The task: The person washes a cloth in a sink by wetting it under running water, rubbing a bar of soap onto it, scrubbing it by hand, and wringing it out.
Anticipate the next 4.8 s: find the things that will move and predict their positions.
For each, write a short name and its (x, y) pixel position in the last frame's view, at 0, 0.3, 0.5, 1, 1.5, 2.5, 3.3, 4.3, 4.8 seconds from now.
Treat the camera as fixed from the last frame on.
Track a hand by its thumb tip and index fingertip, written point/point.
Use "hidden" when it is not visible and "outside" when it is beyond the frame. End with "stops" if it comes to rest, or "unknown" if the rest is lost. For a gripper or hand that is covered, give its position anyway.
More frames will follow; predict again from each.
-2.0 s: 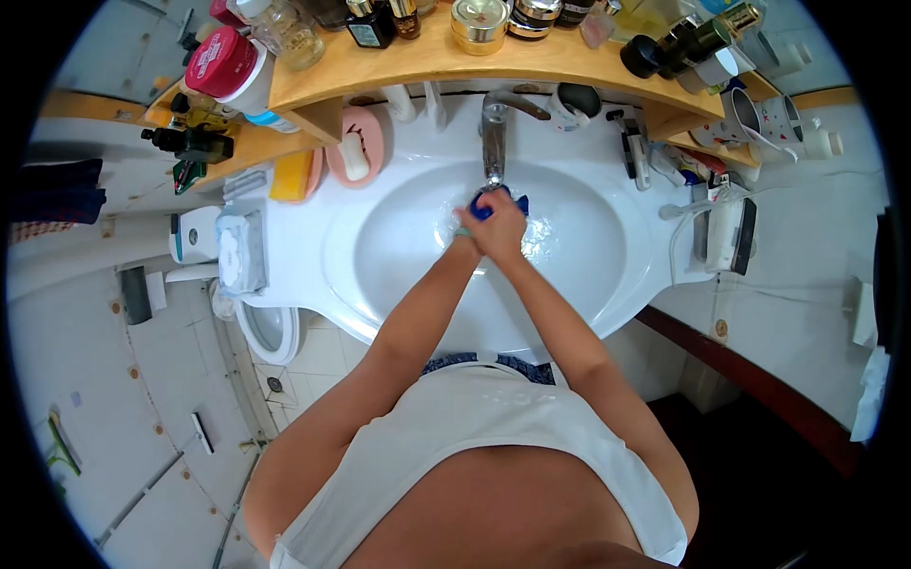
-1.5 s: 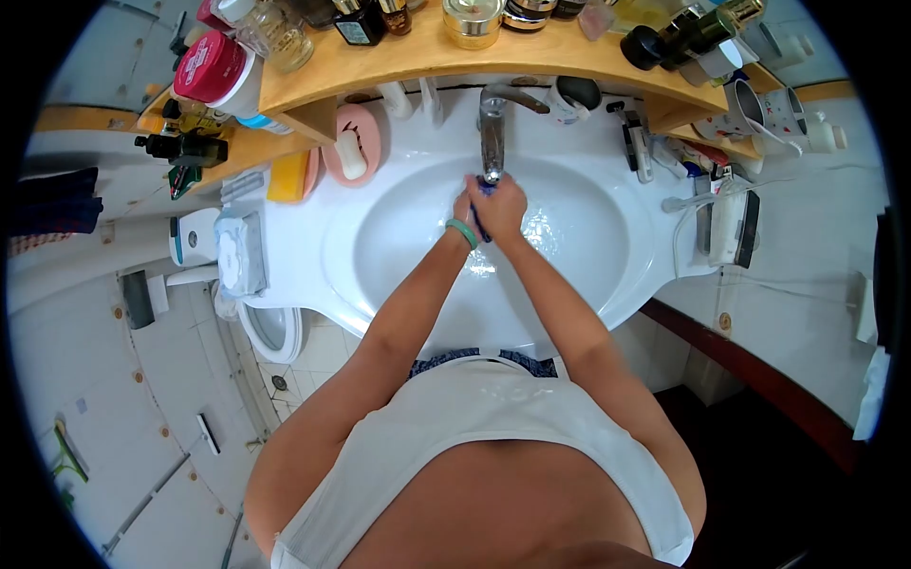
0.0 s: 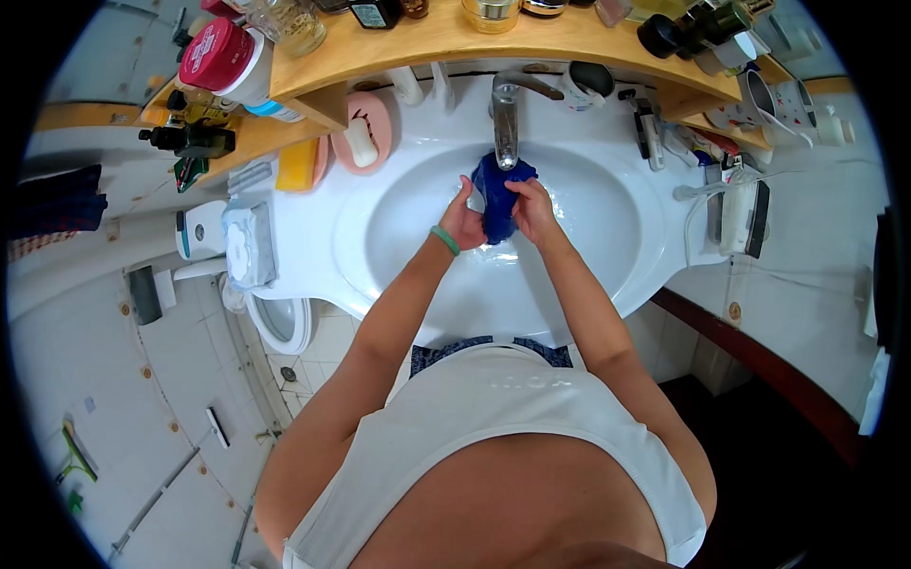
blue cloth: (498, 196) (500, 186) (499, 181) (480, 187) (493, 198) (488, 204) (556, 235) (514, 208) (508, 202)
left hand: (460, 173)/(504, 197) (480, 180)/(476, 188) (441, 172)/(427, 182) (431, 195)/(423, 192) (469, 164)/(492, 172) (480, 177)/(496, 179) (541, 226)/(554, 230) (502, 178)/(519, 178) (495, 166)/(507, 173)
right hand: (507, 184)/(511, 181) (514, 178)/(520, 176) (541, 186)/(556, 181) (527, 185)/(529, 171) (460, 230)/(469, 217) (488, 208)/(491, 183) (533, 220)/(532, 239) (501, 175)/(514, 168) (510, 172)/(520, 164)

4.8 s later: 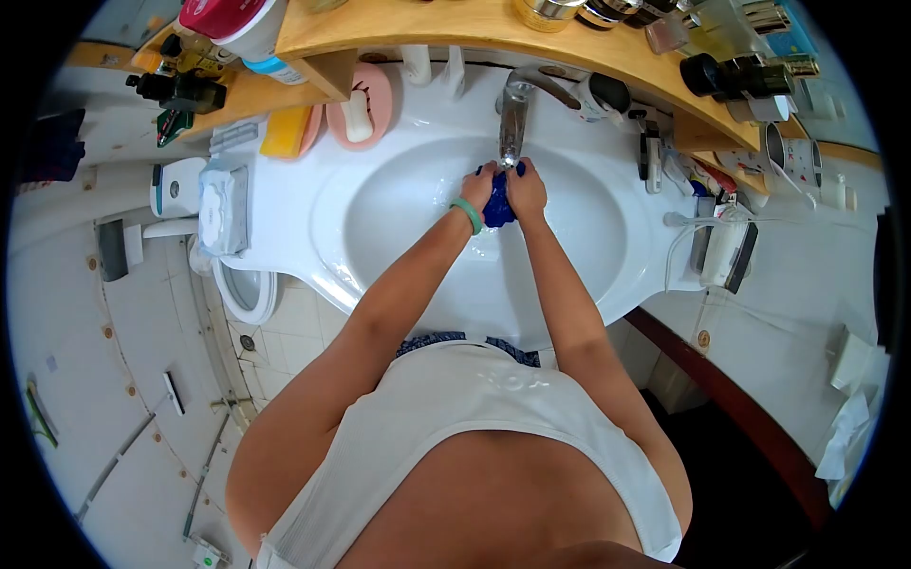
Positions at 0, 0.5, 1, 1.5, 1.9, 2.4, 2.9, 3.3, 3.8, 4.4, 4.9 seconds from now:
blue cloth: (498, 201) (484, 192) (483, 180) (470, 171) (481, 187) (491, 179) (486, 187) (467, 187) (494, 190) (433, 212) (476, 243)
left hand: (492, 162)/(503, 170) (467, 168)/(464, 150) (482, 195)/(475, 182) (405, 156)/(406, 150) (432, 172)/(444, 172) (491, 161)/(507, 167) (483, 163)/(496, 167) (414, 167)/(410, 169) (503, 208)/(499, 169) (458, 220)/(486, 187) (458, 246)/(486, 217)
right hand: (506, 170)/(517, 164) (487, 196)/(500, 189) (495, 200)/(485, 175) (514, 195)/(540, 160) (507, 185)/(509, 161) (471, 180)/(490, 180) (473, 181)/(486, 175) (508, 175)/(514, 163) (519, 170)/(508, 158) (575, 147)/(581, 117) (512, 244)/(543, 184)

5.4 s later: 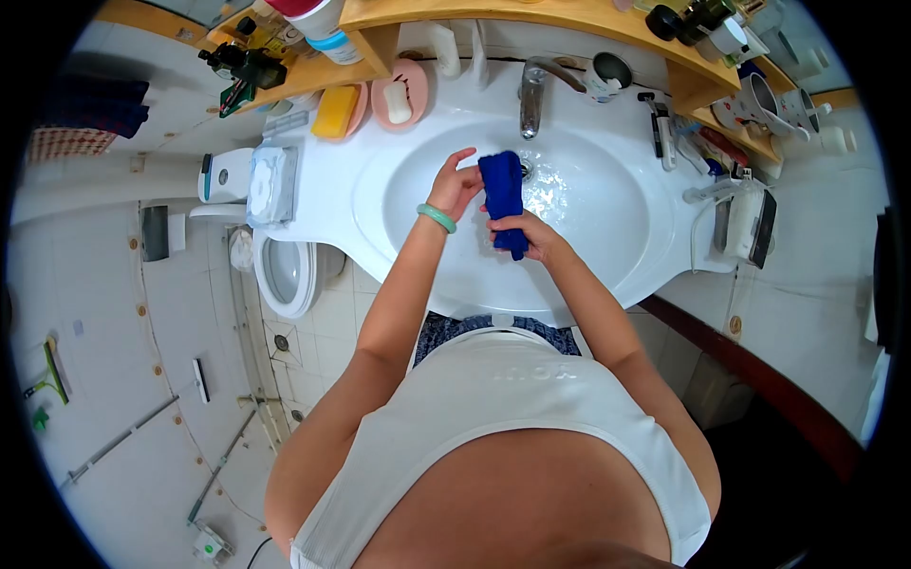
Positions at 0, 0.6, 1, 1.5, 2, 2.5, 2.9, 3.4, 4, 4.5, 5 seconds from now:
blue cloth: (504, 201) (508, 225) (502, 220) (500, 233) (482, 220) (488, 223) (491, 218) (494, 220) (510, 227) (508, 201) (515, 195)
left hand: (478, 173)/(476, 148) (491, 205)/(506, 194) (481, 223)/(489, 210) (480, 221)/(487, 216) (456, 166)/(501, 152) (504, 174)/(504, 167) (466, 192)/(468, 192) (480, 221)/(488, 180) (494, 199)/(504, 192) (480, 200)/(482, 195) (516, 226)/(507, 221)
right hand: (493, 226)/(486, 211) (505, 230)/(499, 239) (519, 229)/(519, 209) (506, 261)/(504, 258) (507, 247)/(491, 255) (477, 242)/(480, 240) (498, 231)/(503, 216) (505, 231)/(496, 244) (506, 239)/(484, 244) (512, 222)/(508, 199) (534, 197)/(517, 175)

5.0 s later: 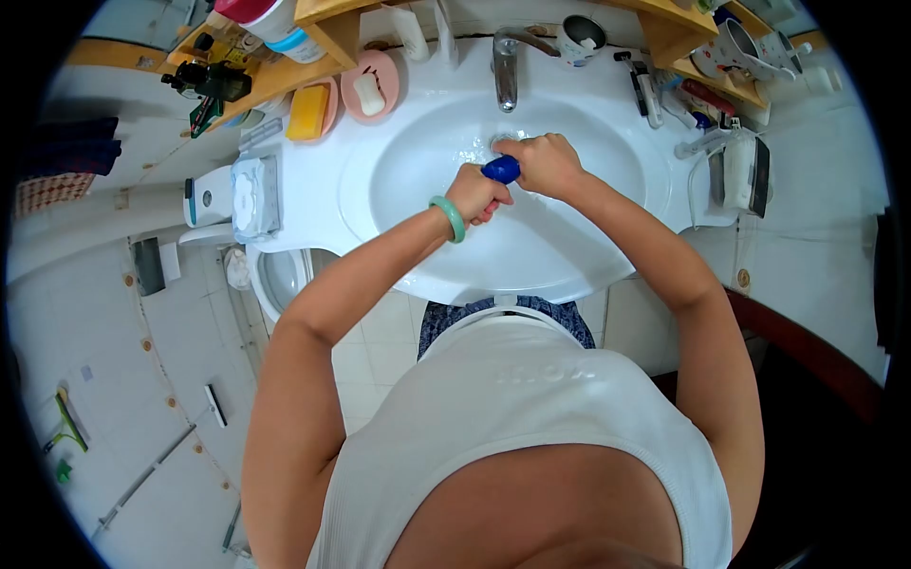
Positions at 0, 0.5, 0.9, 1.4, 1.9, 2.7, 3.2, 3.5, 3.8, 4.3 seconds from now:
blue cloth: (501, 169) (499, 179) (492, 190) (473, 194) (458, 170) (466, 276) (438, 320) (437, 406) (545, 412) (683, 434)
left hand: (507, 201)/(496, 197) (512, 206)/(500, 199) (503, 210)/(493, 208) (458, 185)/(431, 160) (431, 201)/(428, 177) (476, 294)/(437, 283) (365, 347)/(374, 341) (389, 379)/(400, 375) (543, 372)/(562, 381) (698, 302)/(695, 281)
right hand: (522, 169)/(501, 149) (506, 174)/(493, 152) (506, 184)/(496, 166) (480, 205)/(474, 180) (503, 167)/(498, 149) (478, 236)/(467, 181) (448, 290)/(438, 260) (464, 331)/(449, 301) (595, 401)/(552, 388) (716, 434)/(702, 415)

